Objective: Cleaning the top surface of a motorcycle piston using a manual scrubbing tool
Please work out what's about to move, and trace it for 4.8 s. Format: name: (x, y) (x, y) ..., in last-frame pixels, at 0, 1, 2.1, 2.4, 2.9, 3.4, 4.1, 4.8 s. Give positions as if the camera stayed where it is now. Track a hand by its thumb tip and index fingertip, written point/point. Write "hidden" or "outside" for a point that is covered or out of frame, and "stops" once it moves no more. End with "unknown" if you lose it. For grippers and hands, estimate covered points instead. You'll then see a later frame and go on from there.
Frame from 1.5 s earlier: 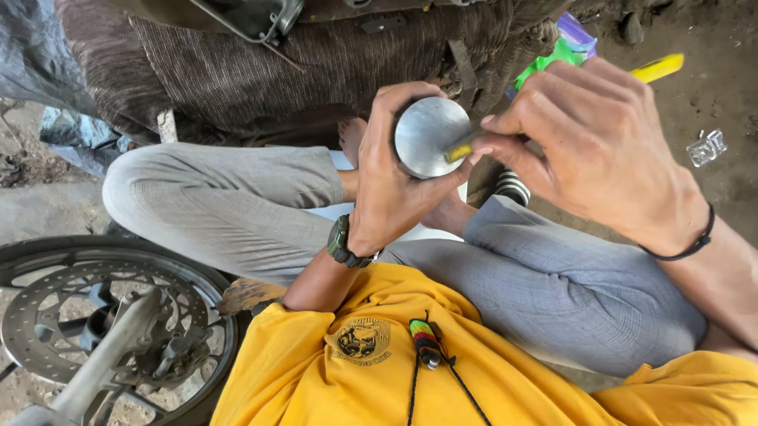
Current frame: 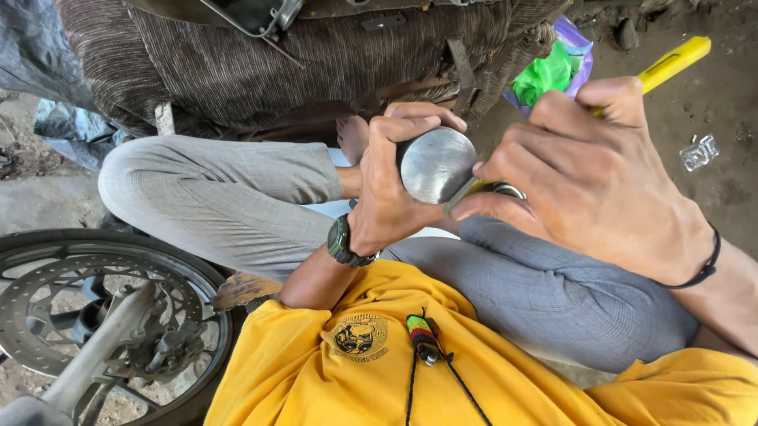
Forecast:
long yellow scraper blade: (577, 124) (605, 95) (587, 115) (592, 106) (568, 128) (592, 97) (592, 91) (588, 99)
left hand: (483, 182)/(431, 123) (478, 184)/(429, 123) (481, 187)/(425, 125) (481, 180)/(422, 125) (477, 181)/(425, 124) (475, 173)/(419, 117) (469, 174)/(417, 120) (471, 179)/(426, 123)
right hand: (454, 198)/(501, 176) (459, 174)/(515, 149) (451, 188)/(502, 164) (459, 176)/(510, 154) (441, 195)/(494, 170) (453, 176)/(517, 147) (460, 158)/(525, 139) (453, 168)/(518, 147)

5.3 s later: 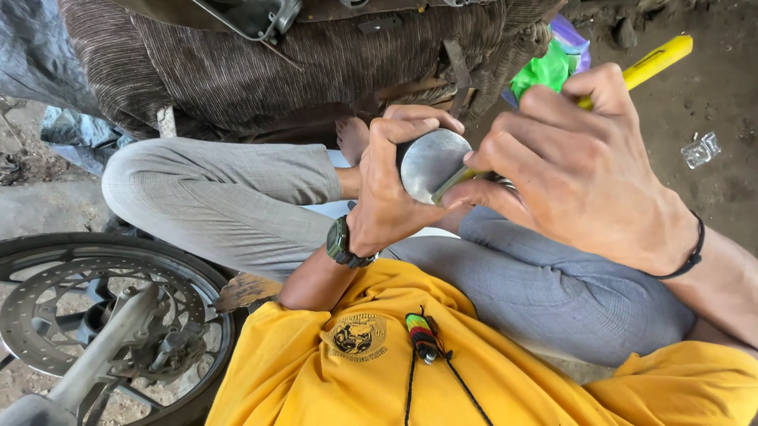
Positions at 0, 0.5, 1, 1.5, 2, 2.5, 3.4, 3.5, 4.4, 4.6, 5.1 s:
silver metal piston: (436, 167) (436, 165) (439, 168) (441, 170) (440, 172) (448, 177) (456, 184) (454, 183) (438, 181) (440, 167) (419, 182)
long yellow scraper blade: (563, 118) (585, 87) (580, 108) (592, 93) (567, 118) (588, 104) (579, 112) (586, 104) (565, 126) (523, 151) (526, 151)
left hand: (484, 187)/(430, 126) (475, 171)/(425, 123) (479, 180)/(433, 126) (477, 185)/(434, 127) (479, 186)/(435, 130) (480, 187)/(445, 137) (485, 203)/(458, 146) (483, 196)/(458, 139) (482, 203)/(442, 144) (483, 202)/(435, 132) (444, 216)/(427, 118)
right hand: (440, 181)/(495, 166) (458, 154)/(508, 138) (449, 173)/(501, 156) (459, 165)/(526, 144) (446, 175)/(500, 163) (458, 168)/(511, 151) (468, 169)/(511, 158) (455, 163)/(509, 150) (456, 210)/(505, 143) (444, 210)/(480, 135) (448, 219)/(489, 145)

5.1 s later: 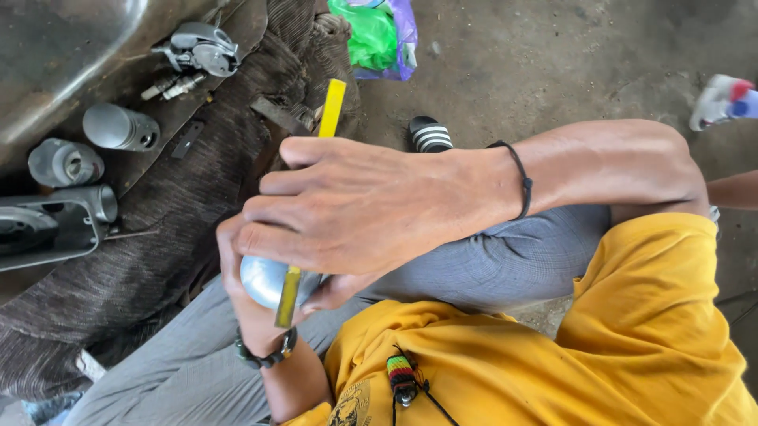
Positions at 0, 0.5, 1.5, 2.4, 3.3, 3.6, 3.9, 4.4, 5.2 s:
silver metal piston: (277, 277) (255, 247) (296, 222) (324, 230) (291, 227) (289, 226) (289, 220) (278, 226) (267, 238)
long yellow scraper blade: (310, 204) (309, 153) (325, 105) (326, 97) (331, 128) (342, 132) (340, 115) (341, 139) (328, 189)
left hand: (321, 282)/(239, 225) (344, 237)/(257, 201) (337, 205)/(271, 184) (352, 226)/(307, 186) (334, 228)/(280, 190) (340, 226)/(276, 189) (327, 216)/(263, 188) (322, 216)/(248, 191) (309, 227)/(246, 203)
right hand: (306, 302)/(266, 239) (271, 281)/(269, 190) (282, 217)/(304, 175) (297, 224)/(312, 162) (295, 238)/(330, 188) (288, 245)/(327, 196) (289, 207)/(329, 165) (299, 200)/(321, 174) (279, 235)/(313, 226)

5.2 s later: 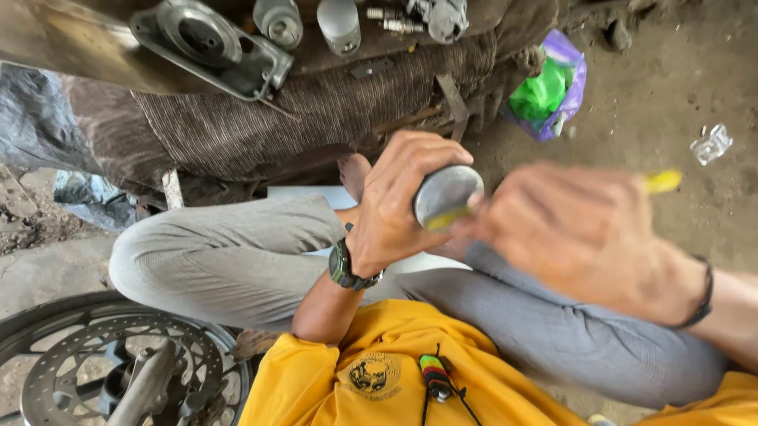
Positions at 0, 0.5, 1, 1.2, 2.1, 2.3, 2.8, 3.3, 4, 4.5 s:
silver metal piston: (449, 199) (447, 196) (456, 188) (462, 189) (476, 191) (476, 191) (470, 198) (470, 196) (456, 197) (454, 204)
long yellow scraper blade: (553, 201) (545, 209) (566, 199) (566, 211) (619, 150) (614, 143) (601, 145) (594, 173) (557, 221) (565, 220)
left hand: (487, 215)/(464, 161) (478, 211)/(463, 157) (494, 209)/(475, 147) (490, 193)/(483, 146) (495, 185)/(494, 147) (489, 191)/(494, 148) (492, 202)/(490, 161) (500, 198)/(492, 157) (494, 211)/(474, 154) (493, 203)/(473, 159)
right hand: (466, 204)/(510, 220) (454, 211)/(503, 221) (478, 196)/(519, 215) (475, 207)/(515, 222) (511, 160)/(558, 192) (506, 154)/(541, 181) (494, 160)/(541, 194) (483, 178)/(523, 202) (473, 219)/(490, 212) (480, 222)/(502, 222)

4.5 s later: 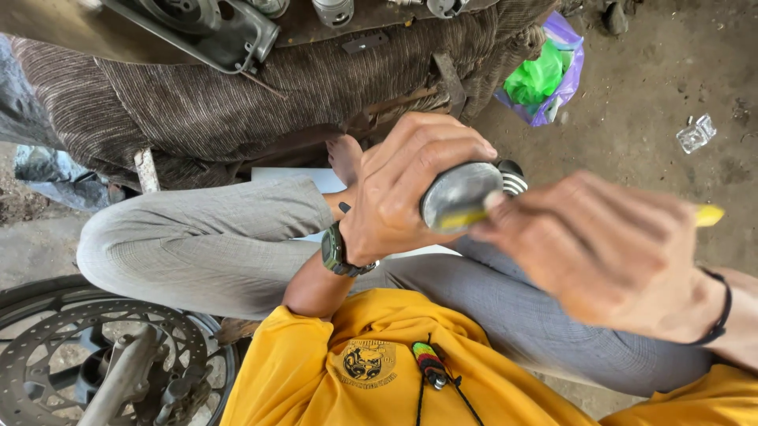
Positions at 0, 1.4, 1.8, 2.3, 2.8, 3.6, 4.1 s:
silver metal piston: (461, 196) (448, 194) (443, 198) (435, 195) stops
long yellow scraper blade: (579, 218) (558, 218) (595, 176) (565, 201) (560, 217) (559, 212) (555, 219)
left hand: (502, 196)/(486, 149) (486, 205)/(471, 148) (485, 199)/(472, 146) (489, 204)/(467, 149) (484, 206)/(465, 152) (483, 209)/(464, 153) (490, 219)/(465, 153)
right hand: (487, 217)/(511, 218) (469, 215)/(488, 208) (502, 168)/(530, 165) (477, 197)/(504, 204) (463, 215)/(491, 210) (466, 212)/(493, 210) (464, 215)/(485, 214)

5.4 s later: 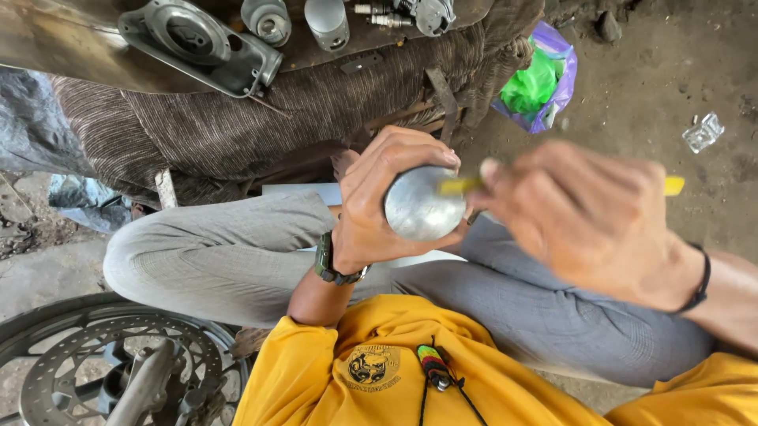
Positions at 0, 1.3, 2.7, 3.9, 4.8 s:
silver metal piston: (424, 202) (436, 202) (439, 209) (425, 207) (421, 213)
long yellow scraper blade: (560, 186) (538, 219) (549, 210) (533, 222) (550, 195)
left hand: (469, 211)/(448, 158) (481, 225)/(458, 164) (482, 211)/(461, 167) (473, 227)/(446, 165) (467, 218)/(445, 166)
right hand: (483, 180)/(513, 190) (460, 213)/(475, 215) (466, 216)/(504, 220) (455, 229)/(476, 226) (467, 193)/(502, 199)

